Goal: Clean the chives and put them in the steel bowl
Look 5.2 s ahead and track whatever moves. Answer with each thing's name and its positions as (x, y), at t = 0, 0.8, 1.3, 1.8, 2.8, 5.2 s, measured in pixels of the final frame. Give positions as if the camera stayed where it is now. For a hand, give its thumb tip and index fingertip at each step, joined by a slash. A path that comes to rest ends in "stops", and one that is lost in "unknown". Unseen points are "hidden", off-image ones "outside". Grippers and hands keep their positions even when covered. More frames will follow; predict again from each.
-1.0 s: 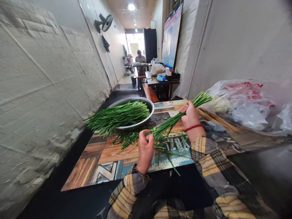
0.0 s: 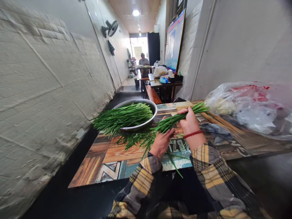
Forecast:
bunch of green chives: (180, 116) (177, 121) (197, 115) (189, 117) (167, 123) hidden
left hand: (173, 129)/(171, 121) (173, 124)/(172, 118) (150, 133)/(149, 129) (159, 132)/(160, 135) (160, 116)/(165, 111) (150, 129)/(150, 119)
right hand: (187, 106)/(189, 110) (184, 106)/(186, 114) (201, 106)/(205, 110) unknown

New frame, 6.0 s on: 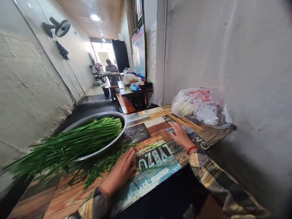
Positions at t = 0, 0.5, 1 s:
grey cloth: (179, 131) (144, 136) (180, 142)
left hand: (135, 167)/(137, 151) (147, 184)/(151, 167) (143, 170)/(142, 156)
right hand: (169, 133)/(169, 125) (150, 134)/(149, 132) (182, 139)/(184, 132)

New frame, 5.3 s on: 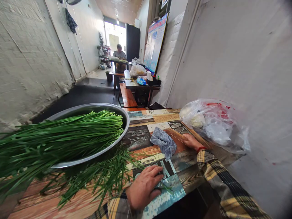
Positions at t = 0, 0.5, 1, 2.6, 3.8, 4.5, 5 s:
grey cloth: (163, 142) (163, 142) (163, 142) (163, 142) (185, 138) (162, 124) (158, 119)
bundle of wooden sticks: hidden (187, 139) (195, 132) (193, 133) (195, 137) stops

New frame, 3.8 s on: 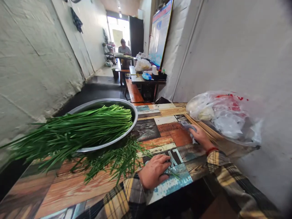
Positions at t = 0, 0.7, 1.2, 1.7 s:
grey cloth: (192, 131) (169, 118) (165, 113) (141, 127)
right hand: (189, 131)/(188, 128) (167, 119)/(166, 116) (164, 110)/(164, 107) (142, 128)/(136, 124)

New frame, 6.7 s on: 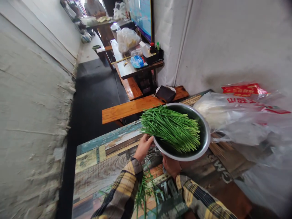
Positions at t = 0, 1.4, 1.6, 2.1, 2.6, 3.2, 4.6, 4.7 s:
left hand: (155, 137)/(154, 134) (115, 210)/(118, 196) (116, 210)/(119, 196) (117, 212)/(121, 197) (115, 217)/(120, 200) (117, 218)/(122, 206) outside/(119, 213) outside/(124, 204)
right hand: (162, 158)/(159, 154) (181, 127)/(181, 126) (182, 128)/(182, 127) (181, 129)/(180, 130) (182, 130)/(179, 131) (171, 147)/(168, 144) (130, 191)/(130, 191) (130, 195)/(129, 196)

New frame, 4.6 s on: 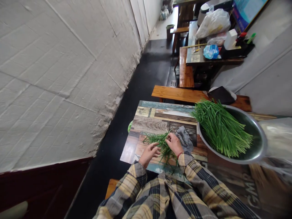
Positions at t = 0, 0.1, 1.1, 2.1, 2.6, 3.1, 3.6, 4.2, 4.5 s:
grey cloth: (184, 138) (184, 138) (184, 138) (183, 135) (180, 135) (190, 150) (191, 162) (211, 172) (179, 141)
left hand: (159, 147)/(159, 144) (163, 147)/(164, 143) (162, 146)/(164, 142) (167, 150)/(168, 153) (158, 146)/(159, 144) (140, 143)/(141, 142) (131, 149)/(132, 147) (137, 152)/(137, 150) (141, 154)/(141, 152)
right hand: (167, 140)/(167, 140) (166, 141)/(166, 141) (181, 151)/(180, 152) (185, 140)/(183, 135) (181, 142)/(179, 134) (193, 150)/(193, 146) (183, 165)/(189, 159) (209, 173)/(214, 166) (177, 148)/(180, 139)

